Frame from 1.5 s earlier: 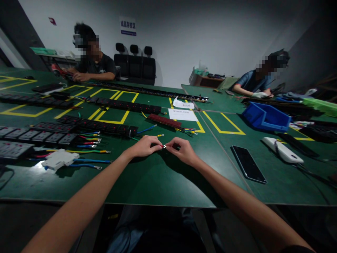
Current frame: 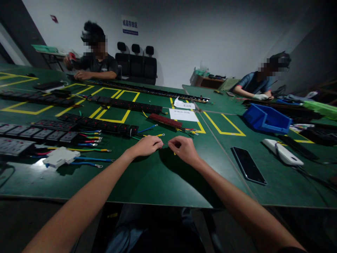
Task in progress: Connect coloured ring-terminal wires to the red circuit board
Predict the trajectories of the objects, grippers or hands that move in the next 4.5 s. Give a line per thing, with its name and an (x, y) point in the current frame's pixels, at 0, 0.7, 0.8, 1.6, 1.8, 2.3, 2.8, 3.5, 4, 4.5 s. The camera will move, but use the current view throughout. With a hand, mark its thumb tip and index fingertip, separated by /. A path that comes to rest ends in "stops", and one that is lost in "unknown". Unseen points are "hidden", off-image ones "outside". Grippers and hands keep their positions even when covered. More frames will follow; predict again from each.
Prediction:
left hand: (162, 144)/(161, 149) (162, 145)/(161, 150) (162, 145)/(161, 150) (162, 145)/(162, 149) (162, 144)/(161, 149) (162, 145)/(162, 149) (166, 152)/(161, 151) (161, 151)/(162, 151) (161, 148)/(160, 148) (161, 152)/(160, 151)
right hand: (170, 144)/(169, 146) (168, 145)/(167, 147) (168, 145)/(167, 147) (169, 143)/(168, 145) (168, 143)/(168, 146) (168, 145)/(168, 147) (165, 149)/(166, 148) (166, 151)/(166, 150) (165, 149)/(163, 148) (165, 150)/(164, 152)

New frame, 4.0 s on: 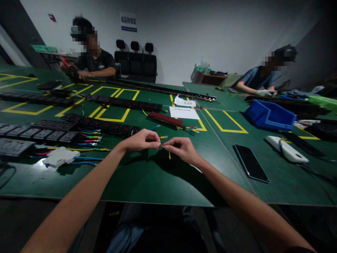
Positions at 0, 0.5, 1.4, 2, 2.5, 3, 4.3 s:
red ring-terminal wire: (160, 145) (160, 149) (160, 150) (159, 153) (159, 152) (162, 148) (162, 145)
left hand: (161, 147)/(160, 146) (161, 150)/(160, 149) (161, 151)/(160, 151) (160, 152)/(159, 154) (162, 153)/(161, 151) (163, 147)/(163, 147) (163, 145)/(163, 145)
right hand: (165, 148)/(163, 146) (165, 148)/(164, 151) (164, 150)/(166, 154) (163, 151)/(166, 155) (165, 151)/(169, 152) (168, 148)/(171, 151) (167, 144)/(167, 145)

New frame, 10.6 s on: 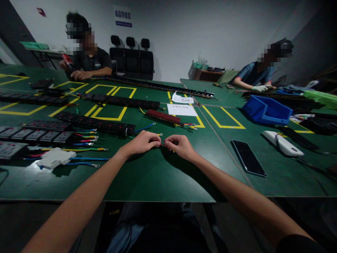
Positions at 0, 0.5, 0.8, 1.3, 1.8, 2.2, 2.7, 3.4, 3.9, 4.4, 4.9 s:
short yellow ring-terminal wire: (173, 150) (173, 148) (172, 148) (172, 148) (172, 148) (173, 150) (176, 150) (178, 151) (178, 152) (179, 153) (180, 150)
right hand: (165, 143)/(164, 144) (167, 139)/(167, 140) (166, 140)/(166, 140) (166, 139)/(165, 139) (166, 140)/(166, 142) (166, 141)/(167, 142) (165, 144)/(165, 148) (165, 145)/(166, 151) (166, 147)/(166, 153) (166, 148)/(166, 153) (167, 145)/(169, 148)

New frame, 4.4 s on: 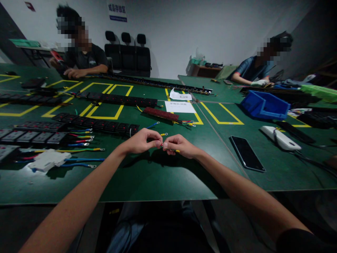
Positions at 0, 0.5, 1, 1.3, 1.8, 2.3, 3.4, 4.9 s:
right hand: (164, 146)/(164, 151) (165, 143)/(167, 146) (168, 143)/(169, 143) (167, 145)/(169, 145) (168, 145)/(168, 144) (167, 146)/(167, 145) (167, 145)/(169, 146) (167, 147)/(165, 147)

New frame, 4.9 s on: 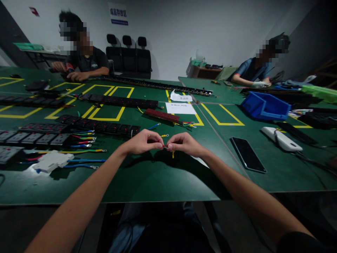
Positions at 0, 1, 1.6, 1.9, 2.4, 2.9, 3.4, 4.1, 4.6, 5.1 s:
left hand: (163, 147)/(164, 147) (162, 150)/(162, 150) (162, 151)/(163, 150) (162, 150)/(162, 149) (162, 150)/(163, 149) (162, 148)/(162, 147) (162, 149)/(162, 148) (163, 149)/(162, 151) (162, 152)/(161, 154) (163, 150)/(160, 154)

